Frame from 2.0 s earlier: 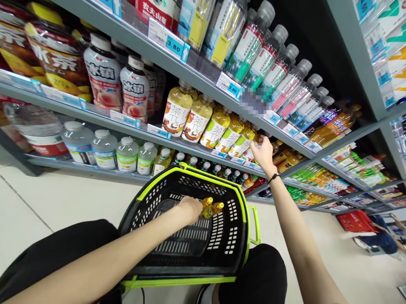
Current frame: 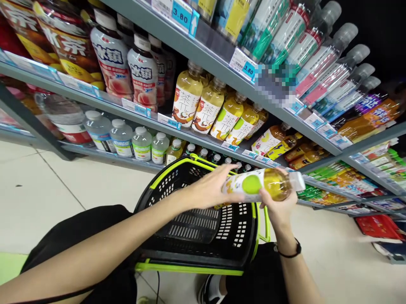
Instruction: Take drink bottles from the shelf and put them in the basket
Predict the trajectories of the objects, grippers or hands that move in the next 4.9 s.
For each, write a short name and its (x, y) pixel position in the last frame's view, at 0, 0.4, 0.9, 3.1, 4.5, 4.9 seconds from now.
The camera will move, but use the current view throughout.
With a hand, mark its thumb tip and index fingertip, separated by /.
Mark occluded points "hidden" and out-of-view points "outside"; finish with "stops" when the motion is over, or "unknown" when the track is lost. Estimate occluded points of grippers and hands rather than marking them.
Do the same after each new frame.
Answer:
yellow tea bottle with white and green label: (260, 185) (236, 199) (226, 190) (230, 206) (224, 202) (216, 187)
left hand: (241, 199)/(237, 170) (244, 217)/(239, 191) (243, 188)/(233, 180) (250, 210)/(240, 186) (243, 191)/(233, 177) (227, 160)/(221, 161)
right hand: (258, 187)/(275, 169) (263, 189)/(248, 181) (238, 194)/(218, 194) unknown

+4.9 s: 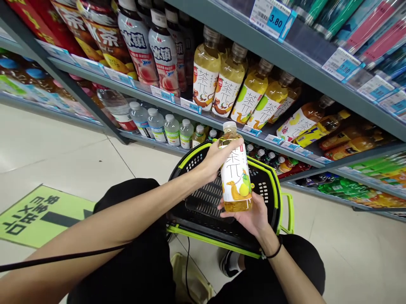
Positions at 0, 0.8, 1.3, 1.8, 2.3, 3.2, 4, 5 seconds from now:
yellow tea bottle with white and green label: (235, 171) (240, 169) (240, 169) (241, 170) (241, 168) (238, 172) (206, 178) (208, 174)
left hand: (246, 142)/(240, 144) (231, 129)/(236, 136) (232, 129)/(239, 135) (233, 129)/(245, 134) (230, 125)/(246, 127) (242, 170)/(245, 153) (214, 178)/(212, 172) (212, 176)/(213, 171)
right hand: (251, 190)/(227, 189) (242, 198)/(263, 176) (251, 197)/(271, 185) (243, 198)/(265, 178) (263, 189)/(244, 182) (249, 184)/(228, 196) (246, 217)/(247, 215) (241, 217)/(242, 216)

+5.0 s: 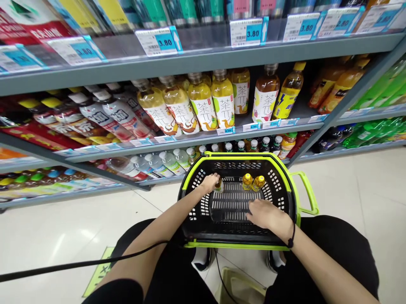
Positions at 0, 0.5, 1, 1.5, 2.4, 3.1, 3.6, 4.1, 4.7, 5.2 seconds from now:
yellow tea bottle with white and green label: (223, 101) (223, 101) (223, 101) (223, 101) (226, 105) (227, 108) (224, 162) (228, 176) (232, 176) (229, 180)
left hand: (220, 185)/(219, 179) (224, 183)/(223, 177) (220, 183)/(219, 178) (231, 180)/(228, 176) (234, 100)/(224, 100) (239, 117)/(226, 94) (213, 146)/(211, 137) (211, 160)/(214, 146) (221, 176)/(217, 155) (220, 188)/(209, 166)
right hand: (248, 213)/(251, 212) (245, 216)/(251, 214) (238, 250)/(232, 242) (234, 254)/(233, 246) (234, 248)/(234, 243) (233, 260)/(236, 242) (247, 170)/(229, 179) (245, 180)/(229, 190) (249, 183)/(231, 191) (241, 186)/(229, 194)

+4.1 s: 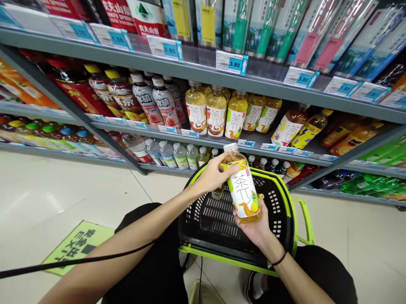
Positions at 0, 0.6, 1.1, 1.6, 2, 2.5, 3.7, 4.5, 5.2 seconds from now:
left hand: (239, 168)/(240, 155) (246, 185)/(244, 165) (244, 195)/(238, 172) stops

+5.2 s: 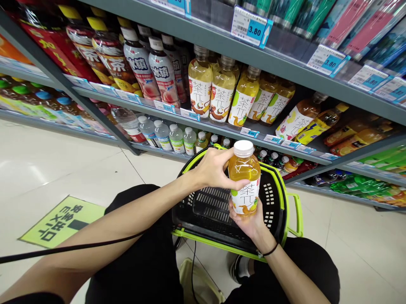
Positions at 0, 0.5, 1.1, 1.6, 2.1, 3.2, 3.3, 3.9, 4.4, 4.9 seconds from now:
yellow tea bottle with white and green label: (244, 180) (244, 180) (244, 180) (243, 179) (239, 168) (237, 172) (237, 172) (235, 169) (239, 177) (233, 189)
left hand: (250, 184)/(244, 160) (250, 184)/(244, 160) (250, 184)/(245, 159) (246, 178)/(244, 155) (237, 143)/(236, 140) (229, 135)/(240, 139) (228, 134)/(241, 139) (226, 132)/(241, 133) (245, 163)/(246, 158) (240, 179)/(231, 178)
right hand: (253, 192)/(236, 193) (253, 192)/(236, 193) (252, 192)/(237, 193) (251, 191)/(235, 193) (257, 185)/(230, 195) (247, 197)/(267, 183) (247, 197)/(267, 183) (259, 189)/(243, 185) (252, 189)/(234, 192) (241, 193)/(243, 188)

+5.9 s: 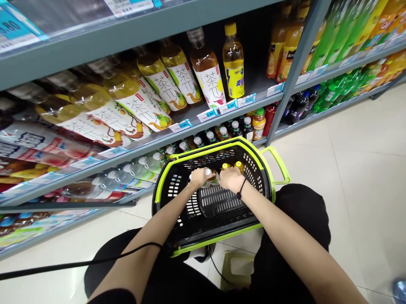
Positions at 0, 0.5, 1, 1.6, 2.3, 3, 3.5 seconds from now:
yellow tea bottle with white and green label: (136, 101) (136, 101) (136, 101) (136, 101) (144, 105) (134, 109) (107, 119)
left hand: (214, 174)/(207, 172) (212, 180)/(211, 172) (210, 179)/(209, 172) (194, 152)/(193, 153) (140, 87)/(123, 96) (147, 109)/(111, 98) (93, 112)/(66, 104)
right hand: (223, 184)/(223, 181) (221, 184)/(222, 181) (219, 187)/(219, 184) (216, 191)/(219, 188) (216, 194)/(217, 191) (217, 195)/(219, 193) unknown

